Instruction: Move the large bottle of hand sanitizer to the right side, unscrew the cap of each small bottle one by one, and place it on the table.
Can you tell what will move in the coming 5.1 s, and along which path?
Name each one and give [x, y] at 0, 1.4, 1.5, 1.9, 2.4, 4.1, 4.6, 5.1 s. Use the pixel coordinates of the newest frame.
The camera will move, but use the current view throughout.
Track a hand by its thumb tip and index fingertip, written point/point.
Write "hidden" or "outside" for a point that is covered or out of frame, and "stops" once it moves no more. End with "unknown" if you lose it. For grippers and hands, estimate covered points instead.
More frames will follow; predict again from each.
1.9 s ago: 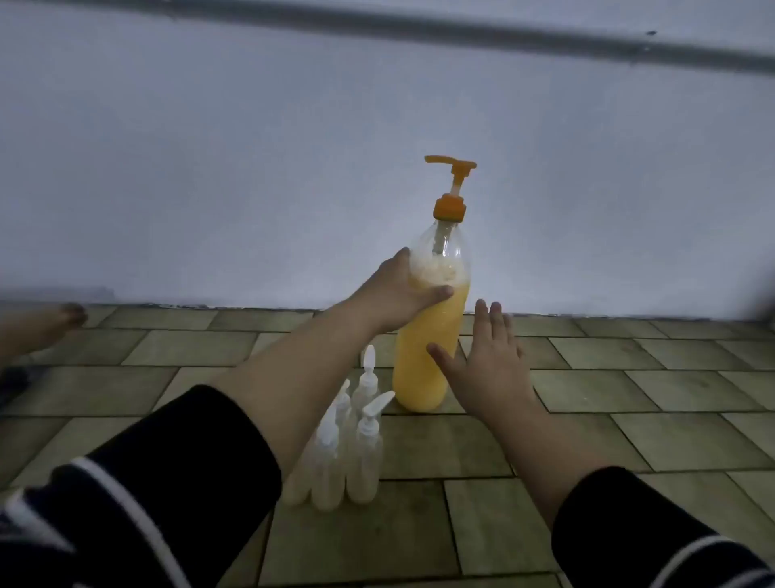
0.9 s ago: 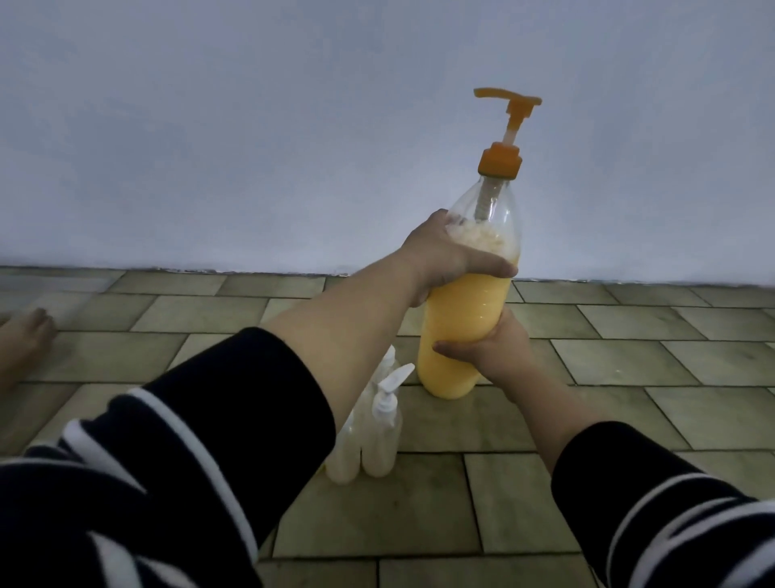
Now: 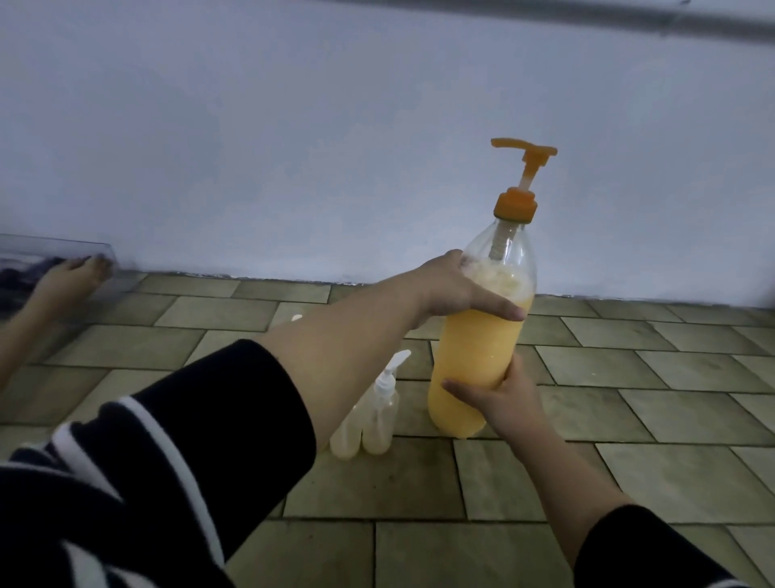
small clear bottle: [380, 422] [396, 328] [395, 347] [390, 365] [399, 361] [395, 427] stops
small clear bottle: [346, 434] hidden hidden hidden hidden [346, 415] [346, 421] [345, 429]
white pump cap: [386, 379] [421, 250] [413, 252] [417, 272] [415, 282] [462, 470] [457, 460] [457, 460]
left hand: [532, 317]/[484, 267] [410, 349]/[410, 347] [405, 353]/[422, 360] [383, 350]/[418, 361] [407, 366]/[425, 356] [370, 414]/[327, 372] unknown
right hand: [440, 379]/[486, 341] [385, 248]/[388, 266] [387, 254]/[383, 271] [394, 267]/[394, 248] [416, 294]/[419, 251] [454, 445]/[462, 435] [334, 385]/[347, 343] [356, 371]/[362, 359]

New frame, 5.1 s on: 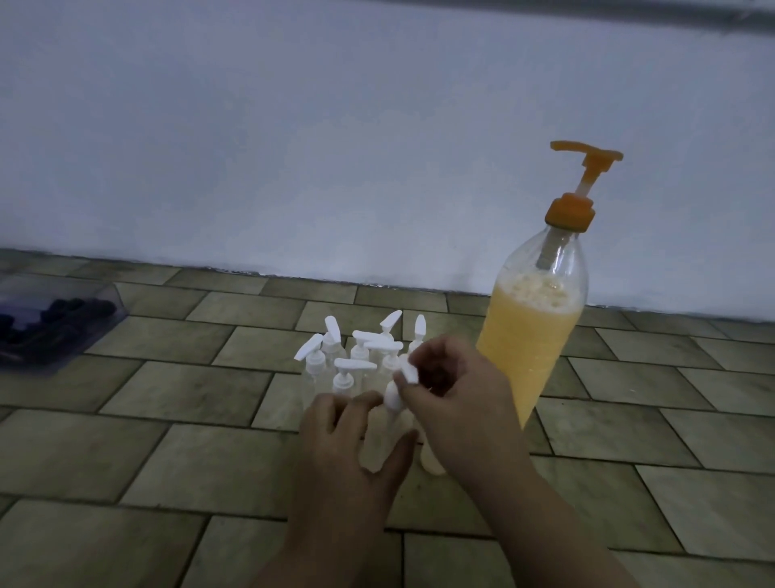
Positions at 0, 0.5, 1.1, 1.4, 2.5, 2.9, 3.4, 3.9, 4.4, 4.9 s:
small clear bottle: [385, 439] [405, 418] [430, 418] [401, 444] stops
small clear bottle: [340, 405] [340, 405] [340, 405] [340, 405] [342, 423] [371, 426] [383, 425] [407, 409] [404, 410] [366, 429]
white pump cap: [397, 393] [428, 340] [498, 324] [649, 359] [489, 495] stops
white pump cap: [344, 379] [344, 379] [344, 379] [344, 379] [346, 383] [385, 367] [399, 343] [435, 337] [478, 320] [643, 388]
left hand: [418, 439]/[391, 397] [415, 418]/[431, 422] [456, 421]/[444, 404] [428, 445]/[413, 423] [369, 420]/[332, 398] [397, 429]/[373, 386] [402, 421]/[419, 398] [422, 427]/[419, 367] [425, 436]/[409, 374] [391, 432]/[370, 403]
right hand: [393, 377]/[402, 366] [434, 354]/[452, 274] [498, 352]/[501, 268] [651, 366]/[655, 347] [491, 482]/[485, 467] [384, 386]/[402, 348] [388, 342]/[406, 288] [421, 355]/[442, 280] [460, 335]/[460, 282] [646, 381]/[653, 371]

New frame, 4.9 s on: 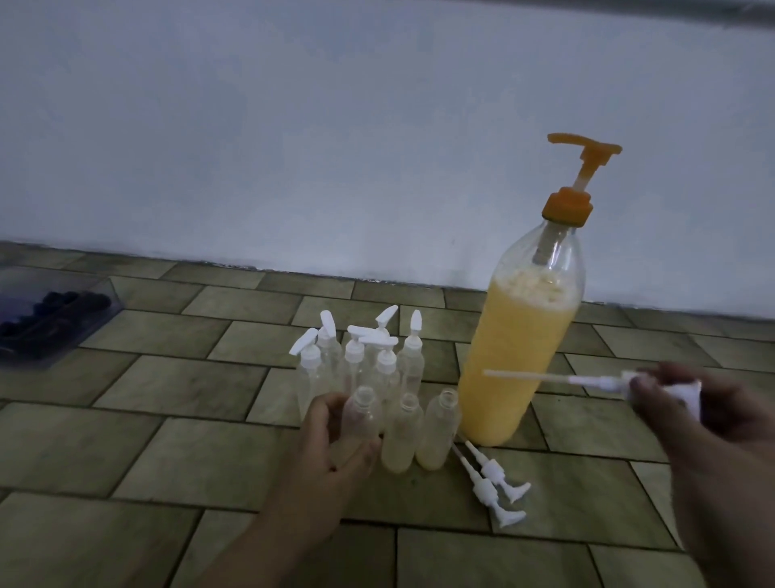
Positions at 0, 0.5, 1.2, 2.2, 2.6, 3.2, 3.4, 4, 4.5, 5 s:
small clear bottle: [358, 426] [362, 437] stops
small clear bottle: [311, 390] [311, 390] [300, 393] [316, 399] [331, 392] [301, 425] [315, 438] stops
small clear bottle: [331, 365] [331, 365] [331, 365] [331, 365] [331, 365] [331, 365] [331, 365] [331, 365] [289, 339] [318, 329]
white pump cap: [637, 386] [517, 477] [479, 489] stops
white pump cap: [310, 353] [310, 353] [290, 345] [366, 312] [381, 327] [594, 383] [538, 443] [499, 478] hidden hidden
white pump cap: [327, 333] [327, 333] [327, 333] [327, 333] [327, 333] [327, 333] [327, 333] [327, 333] [281, 291] [390, 293]
left hand: [385, 429]/[364, 400] [386, 447]/[360, 404] [319, 391]/[305, 379] [337, 404]/[361, 378] [358, 417]/[365, 367] [329, 432]/[309, 403] [335, 449]/[320, 419] [312, 379]/[296, 345] [312, 332]/[297, 325] [361, 354]/[365, 310]
right hand: [641, 378]/[648, 369] [509, 484]/[519, 475] [499, 415]/[508, 386] [394, 321]/[398, 269] [402, 307]/[408, 265] [641, 396]/[634, 373] [551, 447]/[554, 447] [515, 470]/[506, 461] [494, 413]/[489, 395] [369, 281]/[384, 283]

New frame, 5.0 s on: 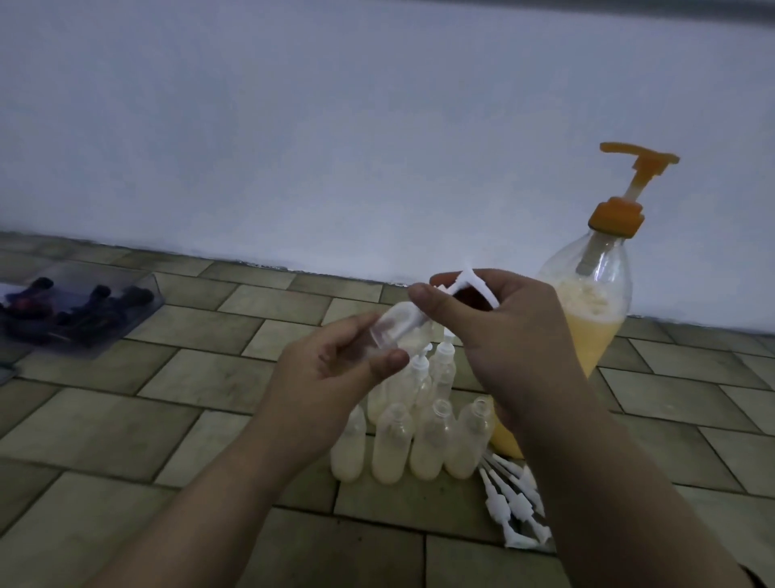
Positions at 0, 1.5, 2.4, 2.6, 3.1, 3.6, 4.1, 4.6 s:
small clear bottle: [390, 332] [338, 375] [341, 394] [341, 394] [341, 394] hidden hidden hidden
small clear bottle: [383, 389] [383, 389] [382, 389] [384, 387] [372, 296] [414, 385] [419, 397] [404, 359]
white pump cap: [436, 298] [687, 409] [541, 493] [541, 495] [548, 505] hidden hidden hidden
white pump cap: [388, 352] [388, 352] [387, 352] [390, 353] [360, 227] [459, 308] [478, 313] [596, 264]
left hand: [405, 358]/[407, 314] [345, 385]/[339, 360] [392, 392]/[383, 355] [394, 388]/[392, 362] [385, 271]/[377, 262] [451, 342]/[452, 351] [435, 357]/[460, 373] [437, 358]/[430, 321]
right hand: [414, 285]/[428, 287] [690, 414]/[692, 410] [562, 485]/[550, 488] [575, 483]/[553, 488] [556, 418]/[556, 401] [459, 292]/[467, 289] [455, 320]/[486, 252] [595, 263]/[615, 206]

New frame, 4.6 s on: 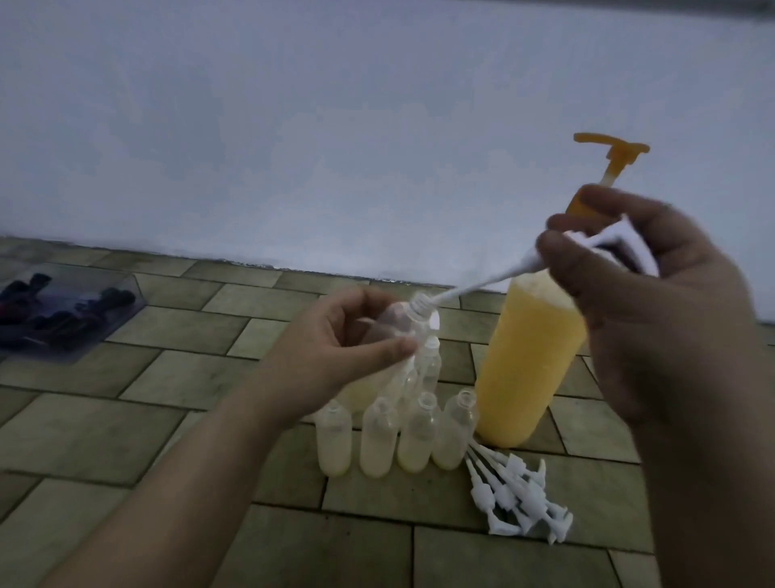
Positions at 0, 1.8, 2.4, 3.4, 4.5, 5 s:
small clear bottle: [385, 352] hidden [363, 392] stops
small clear bottle: hidden [400, 394] [421, 311] [441, 355] [408, 363] [402, 400]
white pump cap: [563, 250] [520, 498] [524, 529] stops
white pump cap: hidden [404, 354] [416, 254] [488, 277] [655, 446] [534, 501]
left hand: [417, 349]/[411, 313] [419, 378]/[389, 374] [446, 283]/[424, 263] [477, 327]/[490, 317] [437, 351]/[427, 325] [424, 383]/[422, 356]
right hand: [565, 251]/[585, 194] [510, 497]/[518, 494] [516, 308]/[521, 278] [489, 305]/[516, 217] [632, 442]/[680, 443] [516, 506]/[526, 512]

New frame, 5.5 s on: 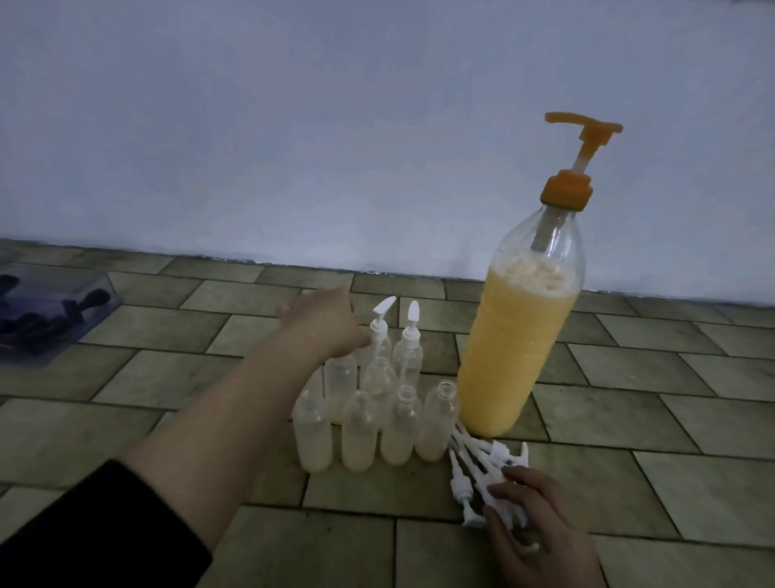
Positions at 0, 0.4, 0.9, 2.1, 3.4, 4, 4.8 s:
small clear bottle: [375, 349] [376, 349] [368, 331] [370, 275] [373, 347] [366, 350] [366, 350]
small clear bottle with white pump: [407, 363] [407, 363] [407, 363] [407, 363] [407, 363] [409, 364] [405, 257]
white pump cap: [379, 325] [379, 325] [369, 285] [421, 238] [564, 495] [522, 484] hidden
left hand: [370, 333]/[350, 321] [370, 368]/[374, 346] [383, 323]/[372, 310] [421, 292]/[405, 238] [376, 354]/[383, 327] [418, 365]/[405, 344] [410, 209]/[420, 211]
right hand: [487, 511]/[488, 489] [492, 503]/[494, 482] [497, 446]/[503, 427] [436, 252]/[497, 171] [528, 478]/[556, 477] [506, 488]/[515, 468] [521, 212]/[530, 170]

